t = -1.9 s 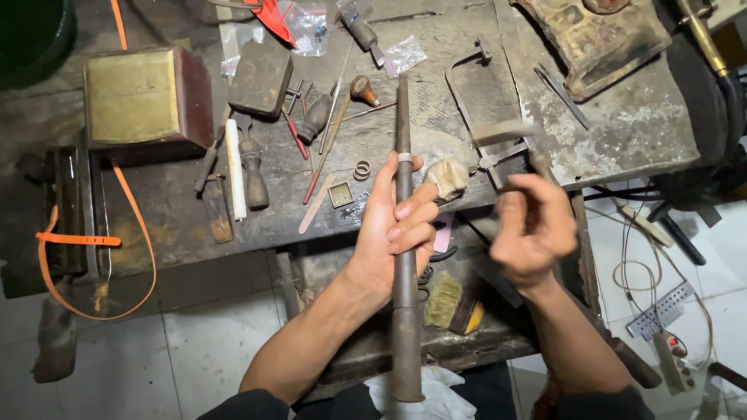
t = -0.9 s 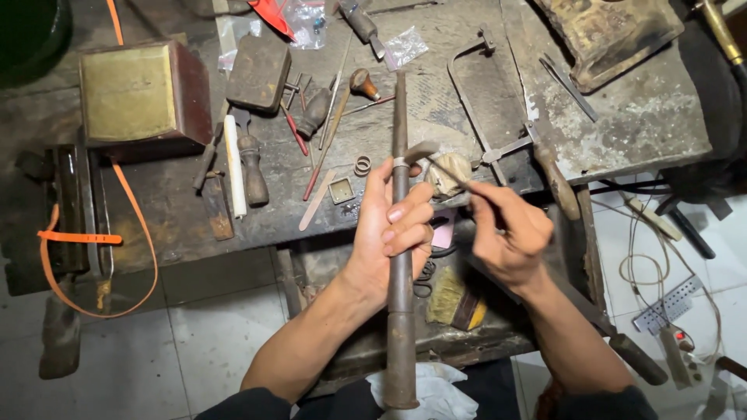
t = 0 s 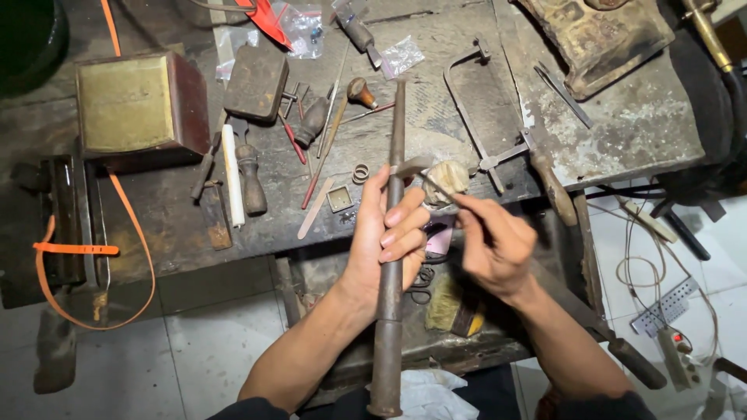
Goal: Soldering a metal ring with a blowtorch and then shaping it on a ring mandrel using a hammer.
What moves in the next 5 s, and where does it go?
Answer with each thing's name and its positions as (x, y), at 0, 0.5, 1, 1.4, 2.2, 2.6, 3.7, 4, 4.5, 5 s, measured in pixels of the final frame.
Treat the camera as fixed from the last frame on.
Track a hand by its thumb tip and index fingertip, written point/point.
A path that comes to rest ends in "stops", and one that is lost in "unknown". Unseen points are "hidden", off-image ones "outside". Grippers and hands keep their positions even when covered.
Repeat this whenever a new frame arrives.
tapered steel ring mandrel: (392, 249) (390, 246) (398, 248) (393, 250) (386, 254) (388, 249) (388, 251) (395, 246) (412, 243) (398, 244)
small metal hammer: (447, 194) (455, 188) (465, 186) (460, 190) (502, 192) (468, 192) (443, 198) (439, 246) (468, 234) (461, 193)
left hand: (387, 160)/(399, 188) (385, 160)/(402, 186) (385, 163)/(414, 177) (389, 162)/(405, 181) (387, 170)/(402, 180) (381, 161)/(403, 176) (379, 170)/(390, 194) (378, 169)/(401, 175) (394, 168)/(419, 181) (385, 165)/(405, 179)
right hand: (461, 206)/(453, 201) (474, 204)/(465, 197) (480, 202)/(473, 194) (477, 206)/(469, 197) (502, 211)/(502, 202) (483, 206)/(478, 199) (457, 209)/(449, 203) (422, 325)/(415, 258) (427, 342)/(461, 284) (473, 214)/(468, 197)

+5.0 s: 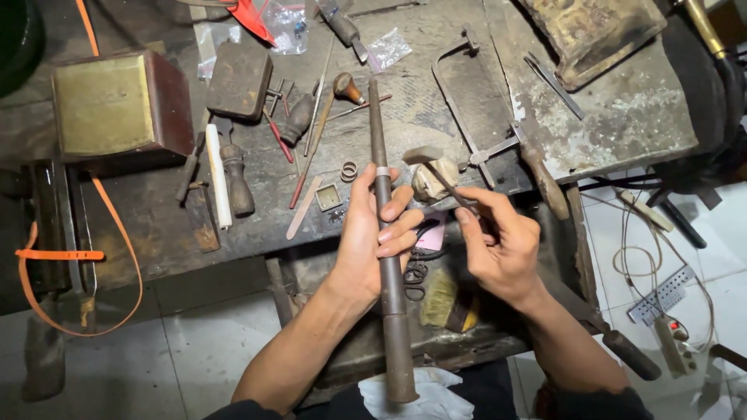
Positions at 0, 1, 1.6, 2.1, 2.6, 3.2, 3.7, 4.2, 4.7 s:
tapered steel ring mandrel: (388, 243) (388, 242) (380, 244) (375, 243) (378, 246) (374, 247) (375, 237) (401, 228) (385, 232)
small metal hammer: (451, 189) (436, 193) (483, 191) (471, 187) (457, 191) (451, 192) (421, 243) (450, 235) (452, 191)
silver ring band: (382, 171) (382, 174) (377, 173) (371, 172) (376, 175) (373, 176) (366, 172) (399, 169) (380, 169)
left hand: (372, 162)/(393, 176) (376, 163)/(392, 193) (371, 169)/(389, 179) (366, 166)/(388, 175) (371, 167)/(389, 179) (365, 167)/(381, 182) (356, 168)/(380, 173) (375, 167)/(414, 175) (367, 162)/(395, 180)
right hand: (463, 210)/(458, 193) (450, 207)/(446, 204) (480, 210)/(487, 202) (477, 209)/(479, 198) (466, 207)/(468, 198) (464, 210)/(460, 198) (413, 333)/(425, 288) (410, 336)/(426, 271) (464, 210)/(455, 196)

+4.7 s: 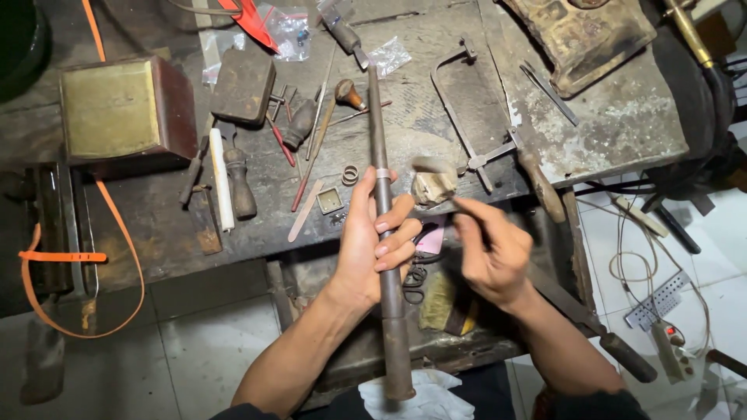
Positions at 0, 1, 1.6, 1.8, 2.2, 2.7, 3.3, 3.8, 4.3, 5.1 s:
tapered steel ring mandrel: (386, 234) (387, 238) (383, 239) (386, 239) (382, 242) (380, 244) (379, 241) (381, 215) (382, 174) (354, 193)
small metal hammer: (451, 195) (431, 203) (453, 200) (437, 201) (442, 203) (433, 205) (457, 206) (435, 230) (446, 205) (441, 219)
silver ring band: (382, 173) (383, 177) (380, 176) (382, 177) (383, 177) (383, 178) (381, 178) (369, 174) (380, 169) (215, 160)
left hand: (369, 166)/(396, 184) (377, 169)/(389, 200) (372, 171)/(393, 183) (371, 171)/(389, 193) (372, 167)/(393, 183) (371, 174)/(387, 198) (373, 172)/(398, 181) (355, 169)/(392, 164) (377, 171)/(405, 169) (227, 147)/(216, 139)
right hand: (462, 214)/(454, 200) (445, 216)/(435, 208) (467, 217)/(461, 207) (456, 219)/(448, 208) (459, 222)/(451, 210) (449, 221)/(442, 213) (468, 219)/(462, 209) (411, 299)/(426, 272) (422, 253)/(442, 251) (431, 257)/(451, 254)

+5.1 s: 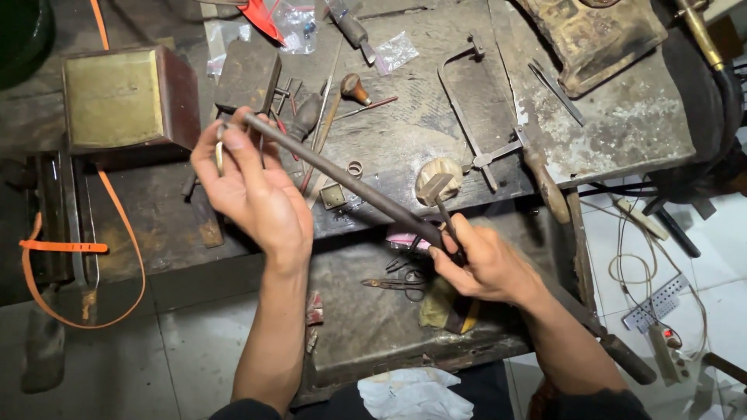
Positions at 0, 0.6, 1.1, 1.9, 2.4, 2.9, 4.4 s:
tapered steel ring mandrel: (358, 188) (369, 177) (407, 144) (395, 211) (395, 221) (391, 219) (383, 227)
small metal hammer: (446, 216) (463, 208) (486, 197) (468, 186) (491, 181) (483, 189) (463, 190)
silver ring band: (219, 152) (255, 115) (414, 155) (392, 155) (394, 162) (389, 162) (383, 166)
left hand: (232, 139)/(221, 130) (254, 124)/(259, 90) (419, 163)/(433, 145) (380, 146)/(410, 158) (386, 154)/(410, 170) (380, 154)/(403, 173) (376, 162)/(401, 169)
right hand: (435, 254)/(455, 251) (450, 246)/(471, 248) (446, 240)/(473, 242) (484, 204)/(462, 195) (496, 210)/(477, 204) (492, 212)/(476, 205) (474, 214)/(457, 219)

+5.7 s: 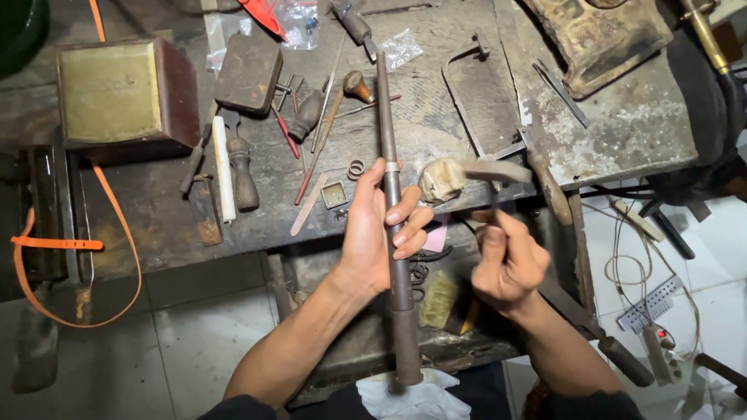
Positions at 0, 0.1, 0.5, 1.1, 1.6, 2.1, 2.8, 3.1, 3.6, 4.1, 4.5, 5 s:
small metal hammer: (494, 201) (440, 200) (479, 197) (491, 198) (511, 206) (483, 195) (458, 195) (487, 191) (438, 230) (481, 201) (448, 197) (437, 203)
left hand: (378, 156)/(401, 184) (380, 159)/(394, 206) (380, 161)/(401, 182) (378, 161)/(399, 175) (374, 161)/(396, 175) (375, 162)/(394, 175) (379, 163)/(393, 191) (378, 162)/(396, 177) (374, 161)/(413, 164) (377, 159)/(408, 172) (378, 161)/(401, 175) (376, 160)/(389, 189)
right hand: (499, 225)/(481, 215) (455, 218)/(445, 209) (490, 222)/(476, 215) (492, 222)/(471, 218) (501, 227)/(481, 227) (487, 220)/(468, 212) (479, 217)/(465, 215) (495, 220)/(474, 227) (422, 278)/(431, 266) (488, 227)/(475, 213) (468, 221)/(457, 216) (458, 222)/(444, 219)

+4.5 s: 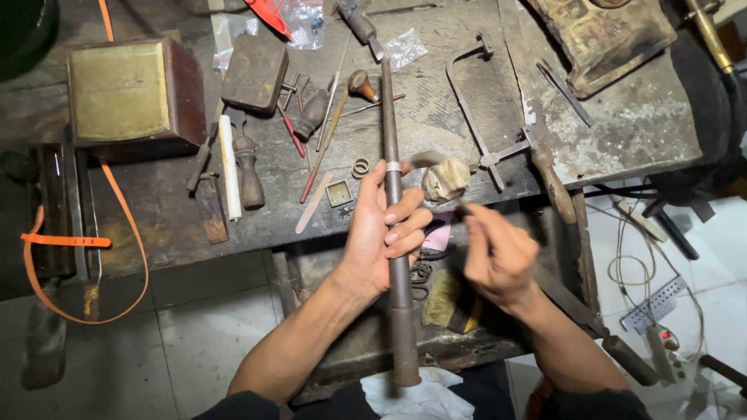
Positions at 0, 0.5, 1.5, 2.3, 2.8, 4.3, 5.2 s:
tapered steel ring mandrel: (397, 223) (393, 226) (396, 223) (389, 225) (387, 224) (388, 226) (382, 231)
small metal hammer: (453, 195) (441, 200) (456, 192) (450, 193) (450, 195) (440, 202) (490, 205)
left hand: (384, 159)/(407, 172) (382, 158)/(395, 187) (385, 158)/(406, 182) (381, 158)/(400, 186) (381, 162)/(391, 188) (378, 162)/(394, 191) (378, 170)/(399, 179)
right hand: (473, 219)/(462, 214) (463, 220)/(449, 216) (478, 214)/(462, 210) (470, 209)/(456, 205) (471, 210)/(456, 208) (458, 218)/(445, 220) (496, 224)/(480, 217)

